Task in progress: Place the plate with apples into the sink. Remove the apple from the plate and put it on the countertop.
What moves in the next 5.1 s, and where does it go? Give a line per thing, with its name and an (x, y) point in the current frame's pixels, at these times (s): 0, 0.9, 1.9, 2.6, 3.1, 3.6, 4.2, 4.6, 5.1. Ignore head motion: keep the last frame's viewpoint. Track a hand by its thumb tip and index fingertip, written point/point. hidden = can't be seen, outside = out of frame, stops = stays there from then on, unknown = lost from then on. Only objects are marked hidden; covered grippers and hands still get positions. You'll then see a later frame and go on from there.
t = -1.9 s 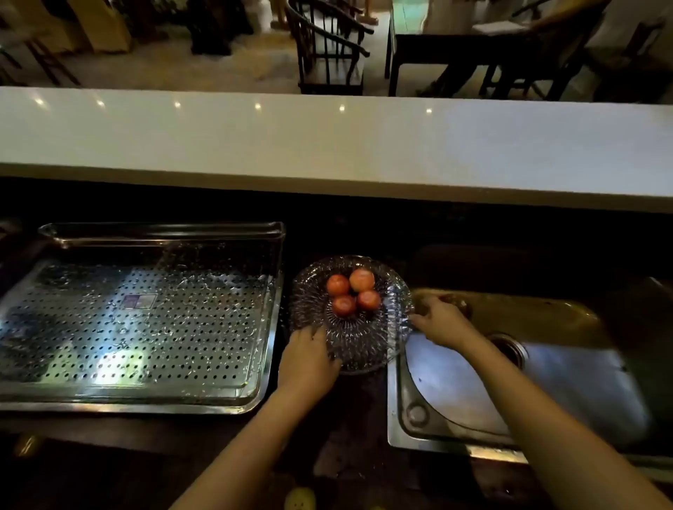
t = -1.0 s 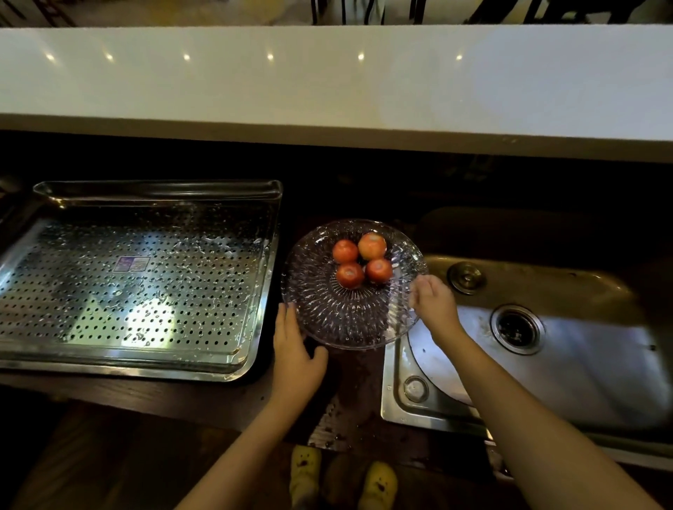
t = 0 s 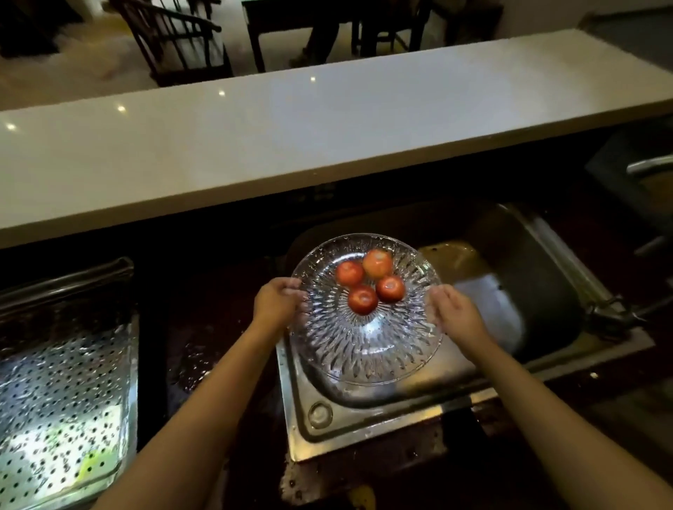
clear patterned glass plate: (367, 308) (417, 315) stops
red apple: (349, 273) (405, 289) (410, 293) (423, 254) (447, 137) (413, 113) (403, 119) stops
larger red-yellow apple: (377, 263) (416, 275) (427, 286) (443, 241) (488, 124) (448, 111) (441, 115) stops
dark red apple: (363, 300) (417, 306) (422, 309) stops
red apple: (390, 289) (433, 296) (439, 298) stops
left hand: (299, 296)/(299, 285) (367, 312)/(363, 313) (412, 301)/(407, 279) (431, 266)/(422, 245) (457, 155)/(446, 115) (425, 116)/(406, 90) (416, 127)/(394, 98) (414, 127)/(394, 92) (432, 172)/(424, 160)
right hand: (434, 290)/(427, 307) (460, 292)/(464, 306) (421, 295)/(420, 279) (441, 253)/(436, 228) (481, 140)/(489, 95) (440, 113)/(450, 89) (438, 123)/(447, 91) (443, 122)/(453, 86) (478, 163)/(475, 140)

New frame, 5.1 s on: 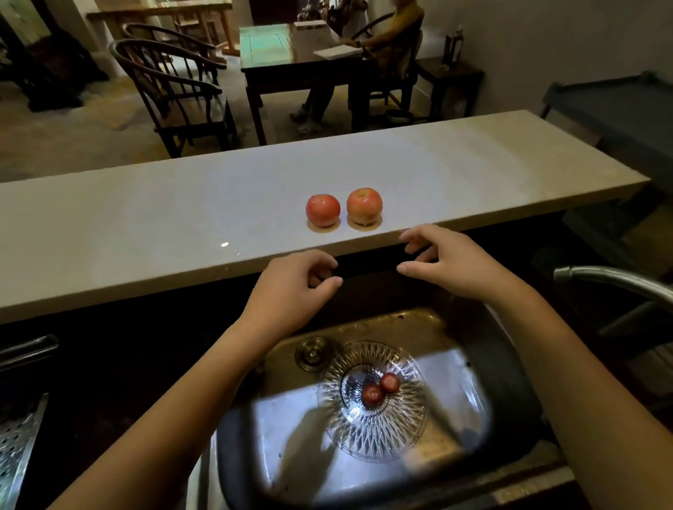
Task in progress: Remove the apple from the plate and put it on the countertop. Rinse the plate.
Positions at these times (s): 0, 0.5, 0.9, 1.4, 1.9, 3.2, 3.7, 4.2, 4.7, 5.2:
dark red apple: (372, 394) (372, 394) (373, 397) (377, 393) (379, 339) (409, 199) stops
red apple: (390, 383) (390, 383) (391, 385) (395, 379) (407, 322) (441, 195) stops
left hand: (340, 277)/(337, 261) (371, 384)/(370, 364) (371, 415)/(369, 382) (381, 409)/(379, 381) (391, 359)/(383, 323) (424, 201)/(403, 191) (423, 178)/(417, 148) (370, 336)/(366, 329) (336, 399)/(332, 393) (328, 411)/(317, 396)
right hand: (395, 264)/(396, 237) (398, 379)/(397, 353) (397, 402)/(391, 371) (397, 395)/(392, 369) (406, 340)/(404, 306) (432, 202)/(440, 187) (450, 215)/(462, 179) (428, 349)/(438, 347) (422, 404)/(432, 396) (423, 415)/(434, 401)

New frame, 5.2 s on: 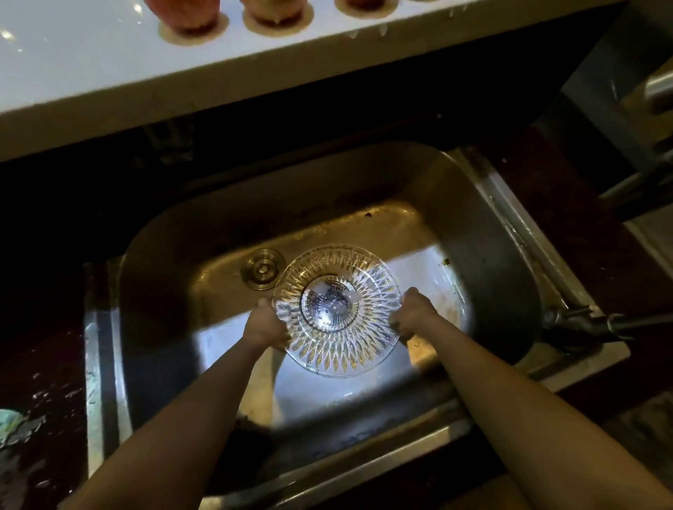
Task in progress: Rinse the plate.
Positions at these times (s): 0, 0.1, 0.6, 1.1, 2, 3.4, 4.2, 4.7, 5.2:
clear patterned glass plate: (338, 310) (338, 314) (370, 261) (440, 230) (462, 231) (464, 242) (533, 229) (533, 236) (538, 241)
left hand: (284, 329)/(270, 314) (283, 325)/(273, 312) (291, 250)/(286, 231) (325, 214)/(323, 193) (341, 212)/(338, 189) (344, 213)/(341, 192) (515, 249)/(498, 186) (507, 175)/(517, 133) (518, 306)/(535, 249)
right hand: (394, 319)/(406, 302) (391, 319)/(402, 314) (445, 269)/(456, 264) (570, 289)/(567, 287) (579, 289)/(548, 292) (599, 269)/(560, 283) outside/(627, 227) outside/(631, 232) outside/(627, 228)

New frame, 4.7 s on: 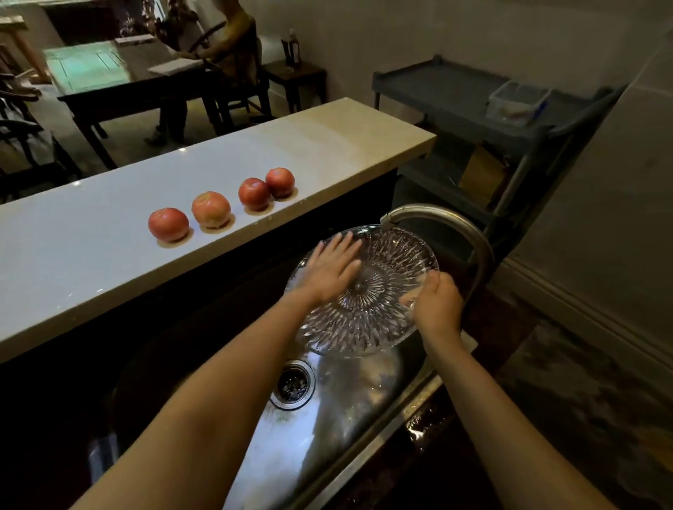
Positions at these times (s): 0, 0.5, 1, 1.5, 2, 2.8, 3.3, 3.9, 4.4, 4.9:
clear patterned glass plate: (362, 290) (366, 291) (359, 281) (375, 277) (372, 281) (346, 300) (353, 311) (314, 299) (311, 295) (305, 315)
left hand: (359, 261)/(360, 238) (384, 329)/(385, 296) (404, 272)/(400, 240) (352, 289)/(340, 259) (350, 269)/(341, 244) (412, 300)/(410, 266) (290, 296)/(305, 296) (262, 303)/(264, 294) (256, 300)/(263, 291) (248, 332)/(253, 321)
right hand: (434, 268)/(420, 274) (432, 268)/(419, 273) (431, 253)/(414, 261) (445, 252)/(425, 261) (445, 256)/(425, 264) (426, 269)/(406, 277) (424, 275)/(408, 285) (355, 313)/(358, 281) (342, 337)/(338, 305) (354, 272)/(348, 270)

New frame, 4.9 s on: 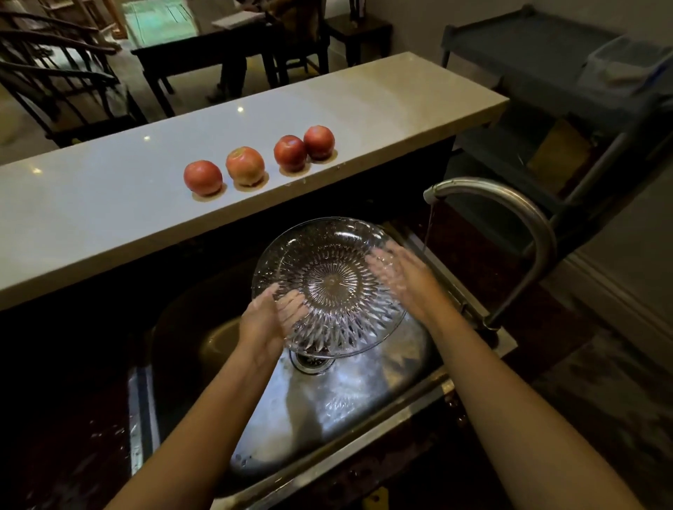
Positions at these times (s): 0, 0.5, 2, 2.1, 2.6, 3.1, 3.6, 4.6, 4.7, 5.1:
clear patterned glass plate: (331, 287) (372, 280) hidden hidden (359, 258) (393, 251) (404, 260) (381, 268) (381, 269) (361, 268)
left hand: (273, 295)/(279, 286) (325, 302)/(333, 307) unknown
right hand: (387, 249)/(383, 246) (433, 228)/(422, 222) (362, 237)/(360, 214) (392, 231)/(398, 219) (421, 230)/(412, 238) (442, 223)/(433, 247) (443, 233)/(444, 256) (446, 281)/(452, 244) (450, 268)/(456, 256) (420, 283)/(421, 273)

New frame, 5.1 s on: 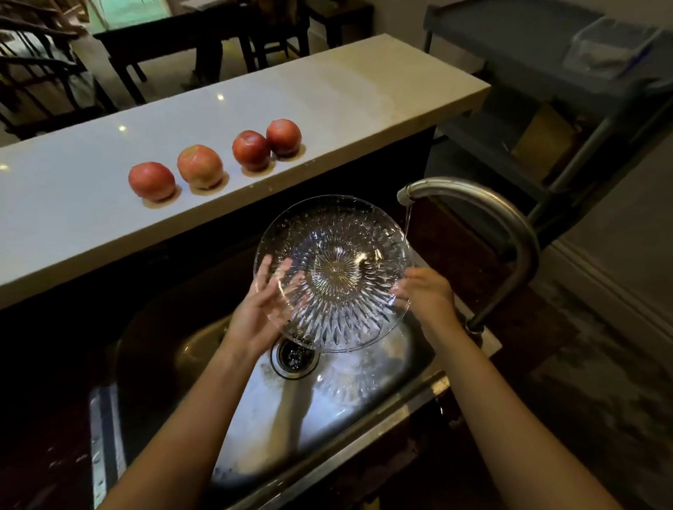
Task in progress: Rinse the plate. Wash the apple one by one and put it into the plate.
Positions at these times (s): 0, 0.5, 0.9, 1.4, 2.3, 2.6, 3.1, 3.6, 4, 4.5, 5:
clear patterned glass plate: (334, 273) (302, 310) (281, 327) (273, 351) (294, 358) stops
red apple: (283, 137) (283, 137) (283, 137) (283, 137) (283, 137) (283, 137) (283, 137) (282, 135) (322, 211) (389, 259) (406, 259)
left hand: (279, 282)/(273, 257) (260, 292)/(252, 262) (254, 289)/(248, 264) (214, 361)/(222, 349) (254, 386)/(256, 384) (273, 343)/(264, 326) (269, 231)/(254, 182) (283, 235)/(256, 177) (282, 235)/(252, 183) (368, 259)/(367, 242) (400, 248)/(408, 250)
right hand: (399, 286)/(400, 274) (361, 330)/(357, 328) (323, 370)/(315, 360) (332, 352)/(329, 345) (348, 342)/(346, 336) (319, 314)/(328, 297) (289, 129)/(305, 107) (276, 147)/(286, 124) (312, 233)/(327, 198) (376, 277)/(388, 247) (392, 275)/(403, 242)

